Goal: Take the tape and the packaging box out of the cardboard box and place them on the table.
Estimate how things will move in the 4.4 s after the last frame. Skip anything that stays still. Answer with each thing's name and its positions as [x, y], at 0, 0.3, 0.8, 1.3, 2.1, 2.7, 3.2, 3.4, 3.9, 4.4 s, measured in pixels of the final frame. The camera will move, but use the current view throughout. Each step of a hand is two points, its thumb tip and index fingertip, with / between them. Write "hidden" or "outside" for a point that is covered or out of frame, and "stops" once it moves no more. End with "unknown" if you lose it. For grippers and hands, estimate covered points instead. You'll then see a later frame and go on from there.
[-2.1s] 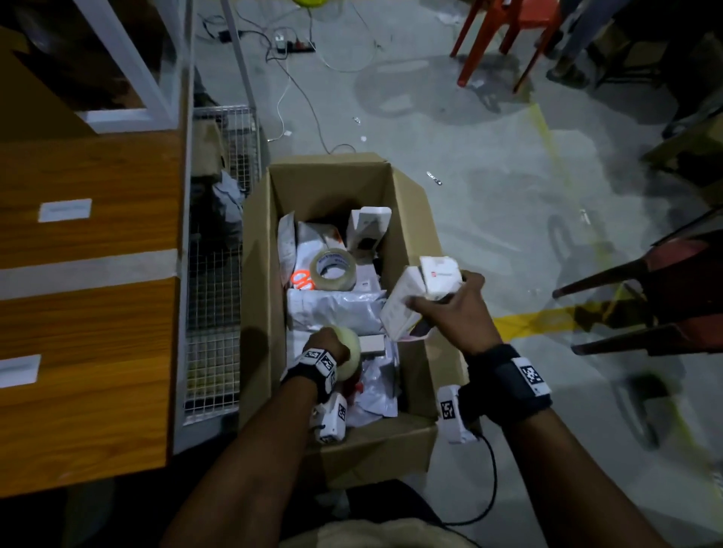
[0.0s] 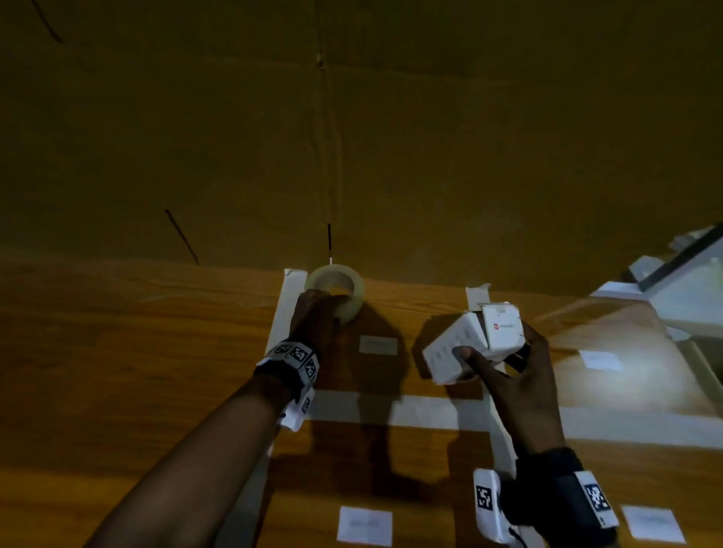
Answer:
white charger box with folded lid: [474, 341] [423, 421] [316, 436] [300, 428] [293, 436] stops
left hand: [338, 317]/[340, 299] [334, 328]/[336, 296] [233, 396]/[241, 363] [202, 413]/[210, 378] outside outside outside outside outside outside
right hand: [467, 356]/[509, 319] [396, 449]/[460, 404] [256, 465]/[332, 438] [240, 456]/[317, 431] outside outside outside outside [722, 398]/outside outside

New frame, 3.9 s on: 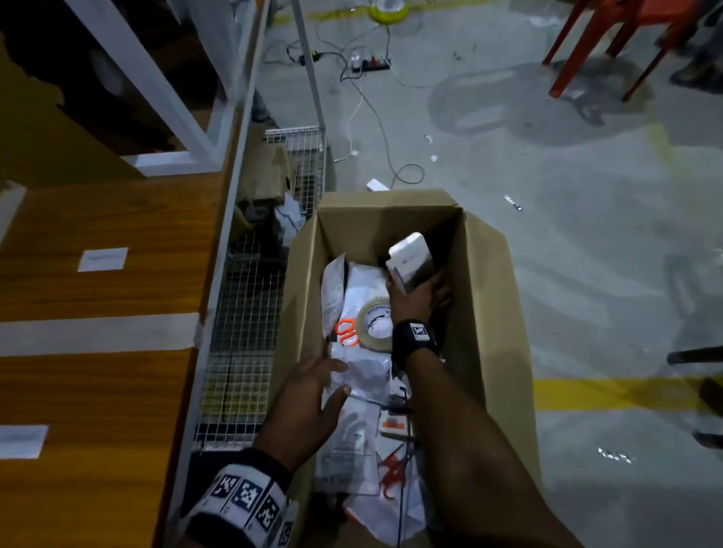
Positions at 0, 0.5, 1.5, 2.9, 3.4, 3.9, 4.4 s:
clear tape roll with blue printed core: [376, 323] [376, 323] [348, 332] outside outside outside outside
white charger box with open flap: [409, 263] [394, 253] [489, 319] outside outside outside outside
left hand: [347, 385]/[349, 370] [367, 371]/[364, 353] [349, 327]/[346, 331] outside outside outside outside
right hand: [386, 277]/[441, 274] [378, 282]/[412, 266] [473, 341]/[523, 311] outside outside outside outside

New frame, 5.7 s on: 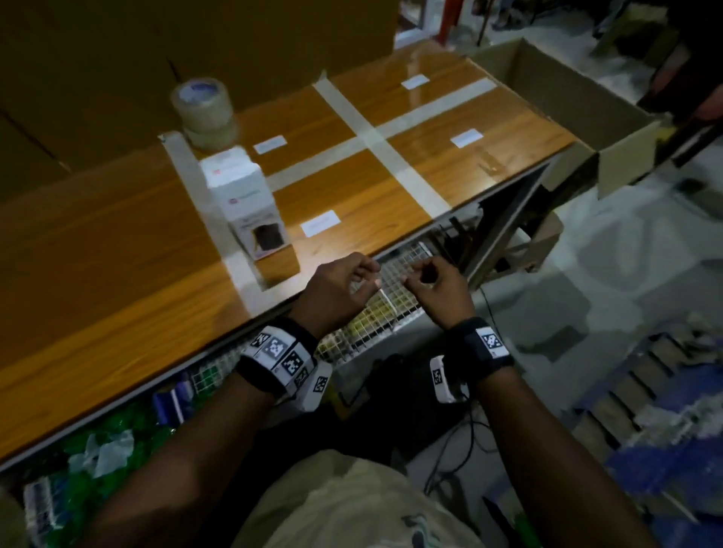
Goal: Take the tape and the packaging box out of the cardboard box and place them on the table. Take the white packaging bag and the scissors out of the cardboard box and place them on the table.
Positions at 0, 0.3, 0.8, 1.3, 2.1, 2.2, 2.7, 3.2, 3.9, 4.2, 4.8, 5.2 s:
white packaging bag with barcode: hidden hidden [548, 124] [548, 124] [544, 94] [571, 53] [655, 45] [627, 12] [479, 35] [434, 110] [427, 138] [429, 146]
small long white box with orange label: hidden hidden hidden [572, 131] [572, 131] [572, 131] [575, 91] [580, 37] [404, 123] [388, 142] [374, 150] [364, 141]
left hand: [379, 283]/[377, 272] [463, 201]/[461, 196] [552, 108]/[548, 106] [596, 68]/[593, 65] [597, 86]/[591, 86] [591, 96]/[582, 97] [571, 147]/[561, 148] [569, 20]/[565, 43] [395, 107]/[391, 116] [378, 127]/[376, 138] [368, 135]/[362, 143] [356, 129]/[349, 132]
right hand: [404, 278]/[413, 273] [483, 211]/[488, 209] [583, 106]/[586, 110] [600, 84]/[600, 85] [563, 100]/[562, 93] [589, 64]/[593, 65] [669, 56]/[672, 59] [650, 21]/[656, 9] [517, 64]/[512, 56] [465, 133]/[453, 125] [440, 168]/[436, 148] [437, 173]/[434, 150]

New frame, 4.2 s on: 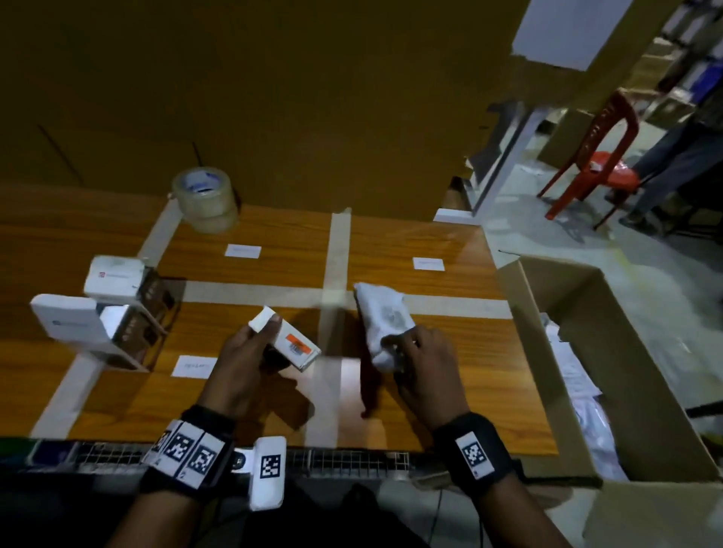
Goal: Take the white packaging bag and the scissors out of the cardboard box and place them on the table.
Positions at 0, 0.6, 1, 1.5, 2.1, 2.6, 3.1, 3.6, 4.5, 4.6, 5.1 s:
white packaging bag with barcode: [384, 322] [371, 341] [368, 350] [378, 366] stops
small long white box with orange label: [286, 338] [285, 329] [277, 315] [237, 339] [119, 391] stops
translucent pouch with orange stripes: [573, 368] [573, 368] [573, 368] [573, 368] [573, 368] [573, 368] [573, 368] [573, 368] [573, 368] [571, 359] [613, 344]
left hand: [276, 321]/[284, 323] [278, 316]/[280, 315] [268, 304]/[270, 298] [231, 328]/[236, 315] [6, 398]/[23, 388] [54, 413]/[59, 415] [237, 470]/[238, 459] [546, 511]/[539, 503] [617, 367]/[612, 367] [616, 370]/[611, 370] [617, 390]/[613, 393]
right hand: [393, 372]/[386, 355] [350, 390]/[367, 361] [343, 393]/[364, 362] [240, 391]/[272, 356] [138, 414]/[154, 402] [141, 424]/[167, 377] [277, 467]/[288, 427] [575, 504]/[572, 482] [575, 381]/[584, 383] [563, 387]/[582, 373] [637, 347]/[631, 357]

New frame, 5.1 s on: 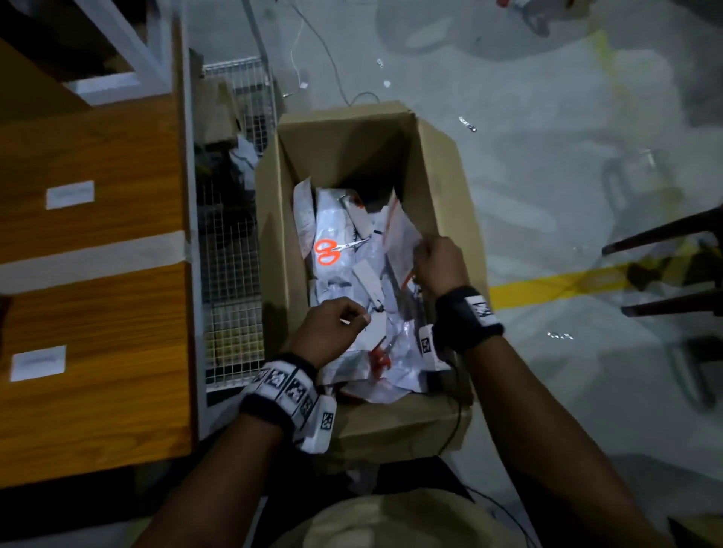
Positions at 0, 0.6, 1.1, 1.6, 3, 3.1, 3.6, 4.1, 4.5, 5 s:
translucent pouch with orange stripes: [401, 240] [545, 305] [421, 266] [106, 375] outside outside outside outside outside outside
red-handled scissors: [380, 359] [359, 343] [330, 321] outside outside outside outside outside outside outside
left hand: [368, 316]/[366, 320] [387, 344]/[378, 337] [314, 304]/[314, 306] outside outside outside outside outside outside outside
right hand: [420, 243]/[417, 257] [566, 303]/[547, 304] [453, 292]/[431, 276] [35, 448]/[60, 413] outside outside outside outside outside outside

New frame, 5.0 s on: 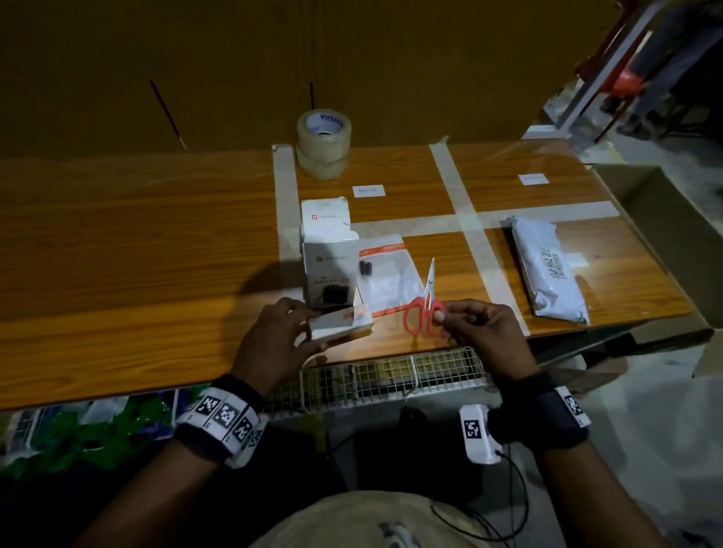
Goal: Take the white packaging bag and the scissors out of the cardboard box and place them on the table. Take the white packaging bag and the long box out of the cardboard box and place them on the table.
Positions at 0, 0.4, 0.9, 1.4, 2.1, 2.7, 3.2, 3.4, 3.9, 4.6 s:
red-handled scissors: [426, 310] [418, 287] [395, 201] [364, 167] [362, 167] [362, 167] [362, 167] [362, 167] hidden hidden
left hand: [324, 347]/[318, 317] [324, 357]/[324, 319] [276, 236]/[278, 222] [273, 179]/[274, 171] [280, 216]/[279, 208] [304, 322]/[299, 317] [558, 350]/[552, 349] [674, 346]/[670, 343] outside [722, 260]/[715, 260]
right hand: [439, 319]/[436, 311] [431, 296]/[428, 289] [405, 200]/[405, 201] [372, 161]/[379, 166] [395, 313]/[387, 268] [393, 317]/[399, 280] [577, 354]/[564, 340] [694, 347]/[683, 337] outside [654, 265]/[652, 266]

